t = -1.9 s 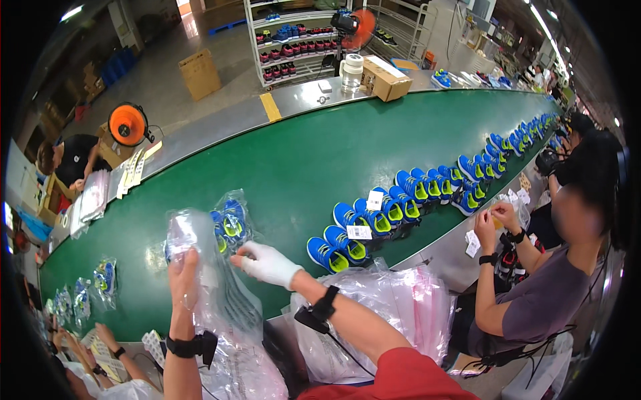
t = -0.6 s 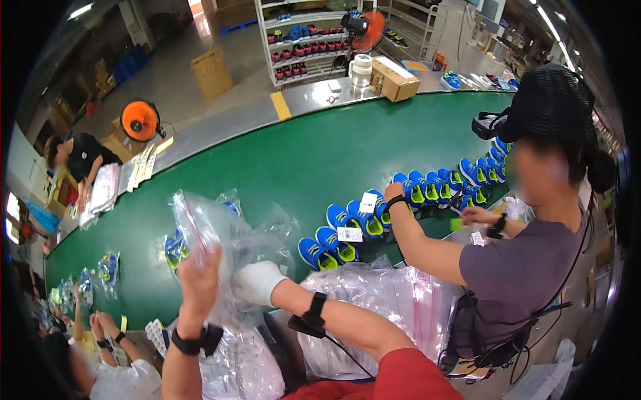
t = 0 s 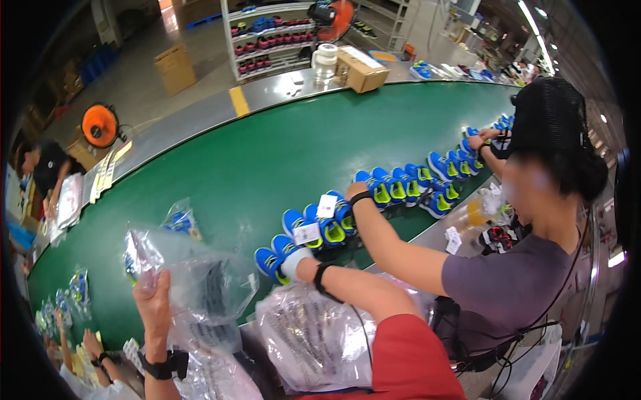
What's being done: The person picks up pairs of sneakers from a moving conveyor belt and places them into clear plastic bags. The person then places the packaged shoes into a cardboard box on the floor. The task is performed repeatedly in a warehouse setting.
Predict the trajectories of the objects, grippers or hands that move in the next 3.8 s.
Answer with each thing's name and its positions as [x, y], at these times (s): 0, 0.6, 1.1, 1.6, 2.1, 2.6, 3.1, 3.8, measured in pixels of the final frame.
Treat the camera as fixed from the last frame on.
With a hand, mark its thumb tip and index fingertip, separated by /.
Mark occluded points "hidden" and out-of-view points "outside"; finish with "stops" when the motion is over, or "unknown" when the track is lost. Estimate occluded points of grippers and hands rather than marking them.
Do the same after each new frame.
stack of clear plastic bags: [150, 265] [159, 256] [180, 236] [201, 299] [175, 272] [188, 277] [158, 262] [142, 287]
pair of blue sneakers: [278, 260] [224, 269] [220, 294] [185, 258] [171, 259] stops
clear plastic bag: [212, 282] [144, 320] [155, 328] [162, 281] [158, 272] stops
clear plastic bag: hidden hidden hidden hidden [194, 313] [228, 283] [200, 297] [198, 312]
left hand: [164, 274]/[165, 279] [170, 264]/[175, 271] [199, 242]/[201, 241] [229, 326]/[229, 321] [167, 274]/[177, 279] [194, 276]/[199, 271] [182, 286]/[181, 282] [146, 286]/[147, 293]
right hand: [289, 274]/[287, 268] [299, 276]/[274, 248] [228, 323]/[223, 314] [204, 279]/[205, 276] [194, 289]/[202, 293] [255, 288]/[261, 298] [231, 309]/[223, 297] [216, 298]/[214, 280]

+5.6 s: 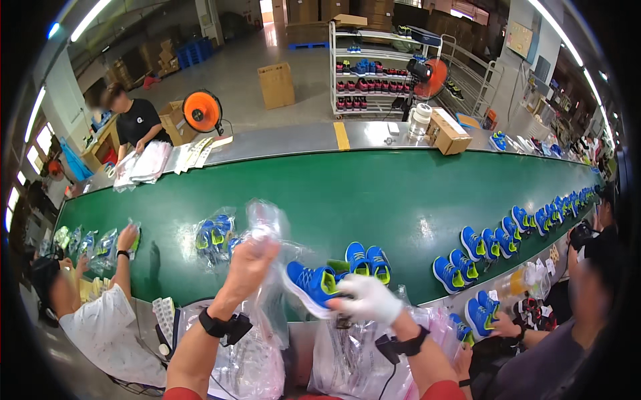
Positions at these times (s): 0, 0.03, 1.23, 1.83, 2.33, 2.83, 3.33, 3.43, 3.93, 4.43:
stack of clear plastic bags: [264, 232] [274, 238] [240, 247] [255, 247] [277, 270] [227, 246] [228, 249] [230, 250] [301, 242] [346, 269]
pair of blue sneakers: [316, 286] [318, 283] [273, 237] [238, 237] stops
pair of blue sneakers: [367, 262] [367, 262] [367, 262] [367, 262] [367, 262] [336, 263] [329, 266] [329, 259] [327, 287] [317, 264]
clear plastic bag: [278, 280] [291, 280] [273, 235] [245, 239] stops
clear plastic bag: hidden hidden hidden [308, 276] [305, 276] [267, 271] [280, 277] [277, 274] [318, 271] [313, 264]
left hand: [282, 254]/[281, 257] [289, 257]/[288, 259] [249, 254]/[250, 257] [259, 248]/[261, 247] [271, 302]/[272, 294] [234, 259]/[233, 253] [235, 262]/[234, 265] [241, 260]/[241, 263] [313, 260]/[315, 251] [365, 294]/[365, 293]
right hand: [337, 297]/[341, 290] [326, 305]/[336, 298] [267, 274]/[273, 268] [348, 275]/[355, 267] [286, 278]/[285, 267] [324, 281]/[327, 270] [322, 293]/[327, 284] [326, 274]/[332, 268] [324, 307]/[335, 299] [338, 277]/[339, 267]

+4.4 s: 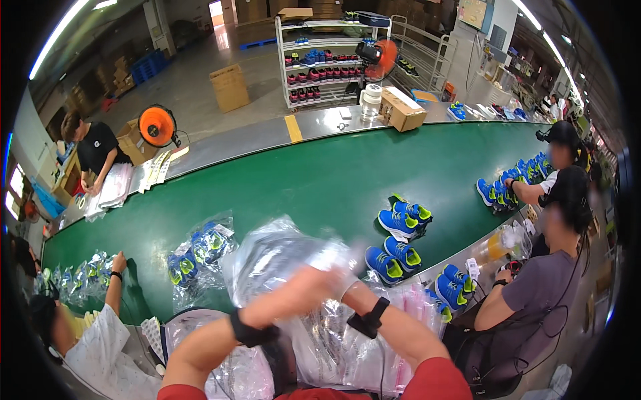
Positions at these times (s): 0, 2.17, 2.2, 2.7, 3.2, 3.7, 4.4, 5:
stack of clear plastic bags: [306, 262] [275, 207] [280, 207] [272, 215] [269, 211] [311, 243] [269, 273] [249, 248]
pair of blue sneakers: [275, 262] hidden hidden hidden hidden [229, 239] stops
pair of blue sneakers: [393, 260] [384, 260] [379, 262] [366, 262] [331, 248] [294, 276] [284, 239] [273, 255]
clear plastic bag: [272, 262] hidden hidden hidden hidden [230, 245] stops
clear plastic bag: hidden [305, 247] [306, 246] [305, 252] [294, 259] [263, 263] [288, 240] [275, 261]
left hand: [328, 285]/[329, 283] [276, 223]/[273, 224] [280, 225]/[276, 227] [275, 229]/[270, 233] [270, 216]/[271, 215] [329, 257]/[329, 254] [278, 296]/[280, 293] [250, 242]/[254, 245]
right hand: [302, 271]/[302, 261] [374, 268]/[373, 260] [378, 277]/[377, 269] [367, 275]/[369, 273] [351, 249]/[349, 259] [293, 317]/[294, 309] [277, 272]/[283, 264] [277, 261]/[279, 263]

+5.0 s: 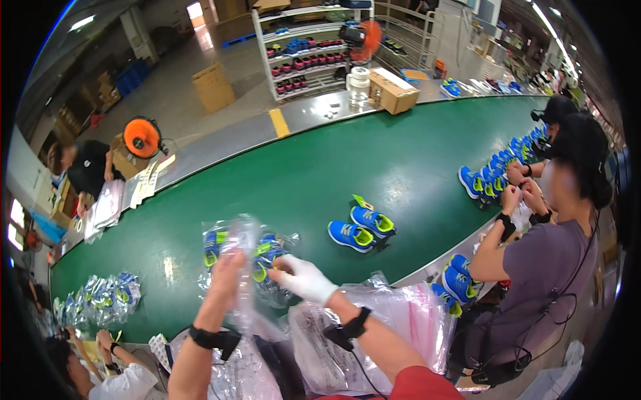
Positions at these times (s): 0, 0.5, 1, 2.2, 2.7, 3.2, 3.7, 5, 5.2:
stack of clear plastic bags: [240, 260] [244, 251] [265, 261] [245, 241] [307, 240] [329, 282] [249, 250] [287, 218] [312, 228]
pair of blue sneakers: [362, 229] [362, 229] [362, 229] [367, 204] [343, 267] [309, 224] [271, 237] stops
clear plastic bag: [256, 298] [292, 267] [296, 273] [292, 268] [283, 249] [307, 232] [273, 241] stops
clear plastic bag: hidden hidden hidden hidden hidden hidden [271, 294] [356, 253] [360, 269]
left hand: [241, 254]/[246, 257] [254, 257]/[258, 259] [270, 287]/[267, 286] [255, 258]/[254, 255] [329, 252]/[331, 248] [342, 328]/[342, 318] [243, 250]/[250, 251] [284, 222]/[287, 225] [315, 243]/[314, 246]
right hand: [271, 272]/[275, 272] [317, 288]/[319, 272] [286, 297]/[282, 279] [395, 208]/[377, 202] [323, 319]/[328, 313] [297, 266]/[303, 238] [279, 275]/[276, 271] [402, 257]/[403, 261] [379, 288]/[384, 273]

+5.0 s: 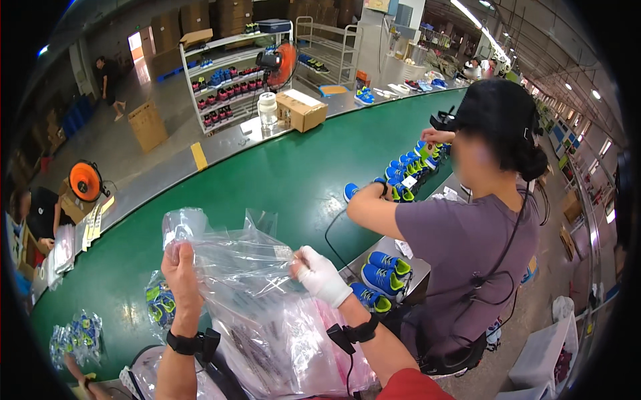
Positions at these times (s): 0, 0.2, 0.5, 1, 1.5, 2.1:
stack of clear plastic bags: [186, 238] [200, 243] [276, 365] outside outside outside
clear plastic bag: [248, 262] [244, 273] [231, 343] outside outside outside
left hand: [184, 242]/[187, 244] [203, 255]/[205, 258] [290, 394]/[294, 386] outside outside outside
right hand: [296, 261]/[300, 265] [265, 289]/[267, 275] [255, 334]/[246, 325] outside outside outside

